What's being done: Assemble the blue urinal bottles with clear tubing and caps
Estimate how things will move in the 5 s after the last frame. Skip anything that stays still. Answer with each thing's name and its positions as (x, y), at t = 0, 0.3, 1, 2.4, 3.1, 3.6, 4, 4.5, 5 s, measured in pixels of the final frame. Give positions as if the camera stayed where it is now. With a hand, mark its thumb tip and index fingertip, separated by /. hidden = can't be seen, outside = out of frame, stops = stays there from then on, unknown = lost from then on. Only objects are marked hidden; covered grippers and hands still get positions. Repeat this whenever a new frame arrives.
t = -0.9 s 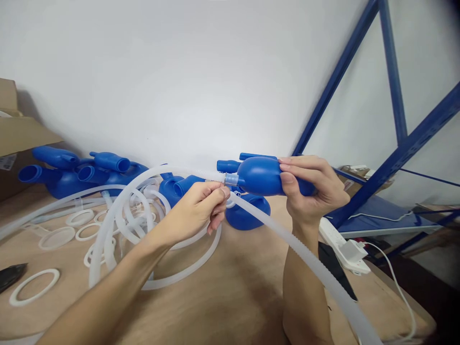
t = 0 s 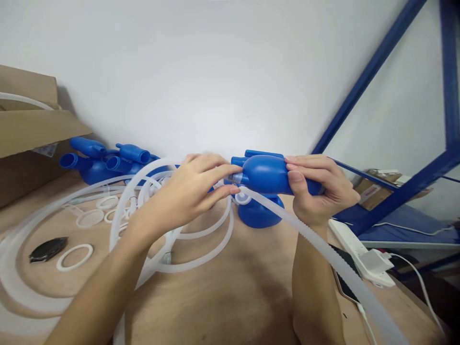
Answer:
blue funnel cup with handle: (273, 174) (265, 176) (263, 175) (193, 164) (197, 169) (204, 178) (208, 176) (199, 164) (187, 147)
clear corrugated tube: (331, 256) (330, 253) (328, 254) (321, 230) (349, 230) (355, 232) (361, 245) (358, 247) (363, 246)
small metal hose clamp: (232, 180) (227, 179) (221, 176) (147, 169) (160, 172) hidden hidden hidden hidden
translucent cap with tether: hidden hidden hidden hidden (231, 170) (239, 179) (241, 174) (229, 149) (211, 121)
left hand: (238, 189)/(243, 174) (236, 188)/(240, 176) (200, 185)/(205, 159) (176, 177)/(179, 145) (191, 183)/(190, 151) (206, 193)/(205, 162) (205, 190)/(207, 158) (196, 177)/(195, 153) (173, 155)/(171, 166)
right hand: (286, 168)/(284, 174) (277, 164)/(273, 172) (278, 160)/(271, 167) unknown

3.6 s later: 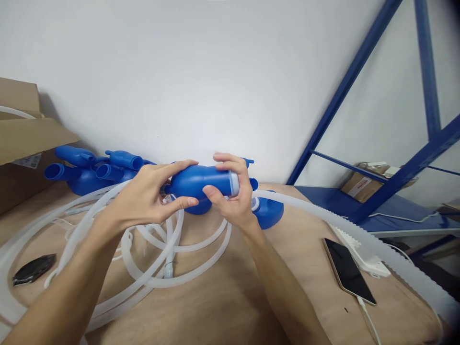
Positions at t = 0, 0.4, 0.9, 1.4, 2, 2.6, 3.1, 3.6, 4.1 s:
blue funnel cup with handle: (200, 182) (203, 180) (194, 168) (180, 152) (186, 155) (188, 153) (152, 115) (273, 157) (283, 202)
blue urinal bottle: (267, 211) (267, 211) (267, 211) (267, 211) (267, 211) (267, 211) (264, 214) (263, 210) (265, 229)
clear corrugated tube: (352, 230) (368, 247) (366, 250) hidden (375, 250) (371, 247) hidden (416, 325) outside
translucent cap with tether: (234, 183) (236, 178) (223, 152) (202, 125) (211, 128) (218, 125) (164, 67) (312, 141) (312, 205)
left hand: (202, 199)/(200, 166) (200, 196)/(201, 162) (190, 183)/(189, 158) (165, 163)/(163, 173) (172, 169)/(177, 159) (180, 177)/(172, 139) (163, 157)/(140, 129) (273, 171)/(263, 156) (287, 205)/(282, 199)
right hand: (206, 188)/(217, 169) (214, 177)/(221, 155) (239, 175)/(241, 131) (220, 171)/(218, 163) (225, 165)/(222, 166) (226, 162)/(225, 160) (265, 232)/(255, 213) (252, 231)/(260, 206) (270, 237)/(277, 219)

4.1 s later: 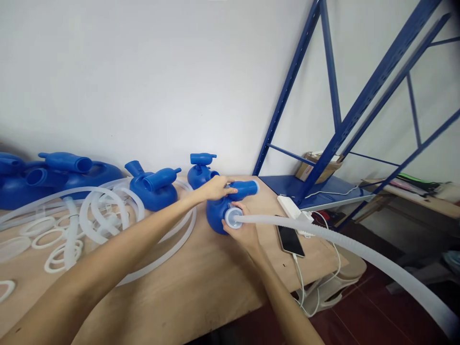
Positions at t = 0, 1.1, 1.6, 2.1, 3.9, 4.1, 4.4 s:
blue funnel cup with handle: (242, 190) (265, 167) stops
blue urinal bottle: (221, 214) (251, 180) stops
clear corrugated tube: (359, 249) (290, 169) stops
blue funnel cup with handle: (202, 159) (202, 159) (202, 159) (202, 159) (214, 175) (214, 176) (211, 180)
blue urinal bottle: (201, 177) (201, 177) (201, 177) (201, 177) (194, 201) stops
small white ring: hidden hidden hidden hidden hidden (51, 199) (175, 203)
left hand: (237, 191)/(236, 186) (192, 263)/(204, 237) (150, 225)/(154, 218) (84, 226)/(91, 219) unknown
right hand: (224, 220)/(231, 203) (252, 207)/(250, 207) (235, 317)/(211, 271) (209, 176)/(225, 168) (210, 179)/(213, 165) (211, 181)/(213, 168) (209, 184)/(207, 172)

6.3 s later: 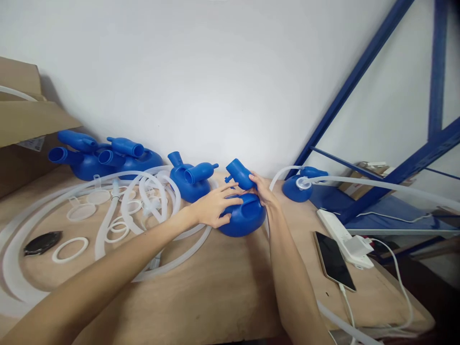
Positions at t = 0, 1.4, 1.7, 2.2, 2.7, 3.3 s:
blue funnel cup with handle: (241, 174) (245, 164) (231, 172) (230, 181) (230, 182) (224, 180)
left hand: (232, 216)/(244, 204) (130, 211)/(126, 204) (143, 204)/(134, 195) (133, 207)/(137, 202) unknown
right hand: (247, 175)/(243, 172) (248, 168)/(249, 156) (238, 186)/(238, 154) (234, 193)/(229, 166) (234, 194)/(228, 168) (227, 193)/(224, 165)

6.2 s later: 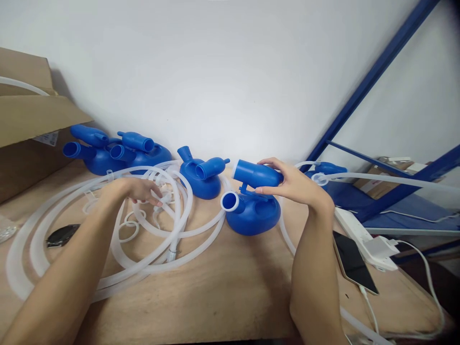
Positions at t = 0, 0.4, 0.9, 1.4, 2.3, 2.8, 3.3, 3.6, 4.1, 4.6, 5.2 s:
blue funnel cup with handle: (257, 174) (257, 175) (259, 173) (258, 174) (229, 189) (223, 200) (228, 214) (227, 199) (234, 195) (219, 160) (220, 167)
white plastic ring: (235, 169) (235, 170) (236, 165) (233, 165) (199, 186) (189, 196) (189, 212) (192, 195) hidden hidden hidden
translucent cap with tether: hidden hidden hidden (167, 175) (192, 189) (186, 197) (185, 214) (188, 196) (188, 176) (187, 162) (198, 168)
left hand: (163, 206)/(158, 200) (177, 202)/(171, 194) (163, 199)/(162, 198) (172, 166)/(167, 174) (184, 136)/(196, 148) (181, 136)/(195, 154) (214, 152)/(223, 181) (190, 127)/(216, 165) (216, 180)/(244, 164) (205, 148)/(205, 148) (225, 172)/(222, 163)
right hand: (254, 190)/(256, 167) (254, 189)/(255, 168) (257, 189)/(257, 162) (257, 194)/(256, 161) (230, 212)/(220, 173) (225, 220)/(214, 179) (228, 240)/(213, 197) (230, 219)/(217, 176) (231, 218)/(218, 177) (229, 185)/(234, 149) (225, 179)/(216, 170)

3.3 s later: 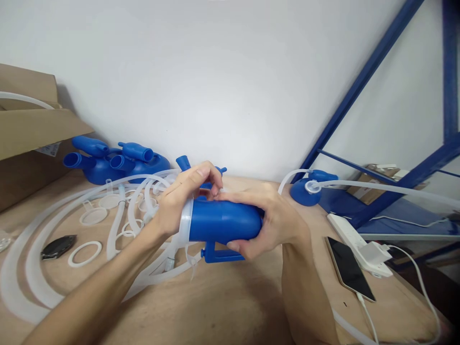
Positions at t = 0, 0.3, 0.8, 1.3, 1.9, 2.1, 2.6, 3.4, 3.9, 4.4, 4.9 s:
blue funnel cup with handle: (224, 221) (224, 207) (230, 204) (216, 170) (217, 178) (216, 176) (222, 177) (225, 177) (230, 189) (243, 197) (262, 182)
white plastic ring: (188, 220) (191, 204) hidden hidden hidden hidden hidden hidden hidden hidden hidden
translucent cap with tether: (185, 221) (188, 205) (187, 186) (187, 173) (197, 179) (195, 176) (198, 172) (203, 181) (209, 191) (220, 194) (254, 168)
left hand: (211, 165)/(220, 191) (190, 144)/(213, 176) (213, 190)/(238, 176) (203, 160)/(203, 159) (221, 182)/(219, 173) (217, 179)/(218, 179) (215, 178)/(219, 176) (220, 184)/(228, 168) (229, 200)/(235, 178) (237, 210)/(237, 169) (234, 218)/(240, 186)
right hand: (225, 247)/(210, 206) (226, 226)/(214, 186) (227, 225)/(215, 187) (226, 194)/(229, 160) (222, 188)/(214, 180) (218, 198)/(227, 178) (229, 187)/(233, 184) (234, 190)/(235, 182) (240, 195)/(237, 188) (250, 191)/(254, 185) (274, 174)/(267, 164)

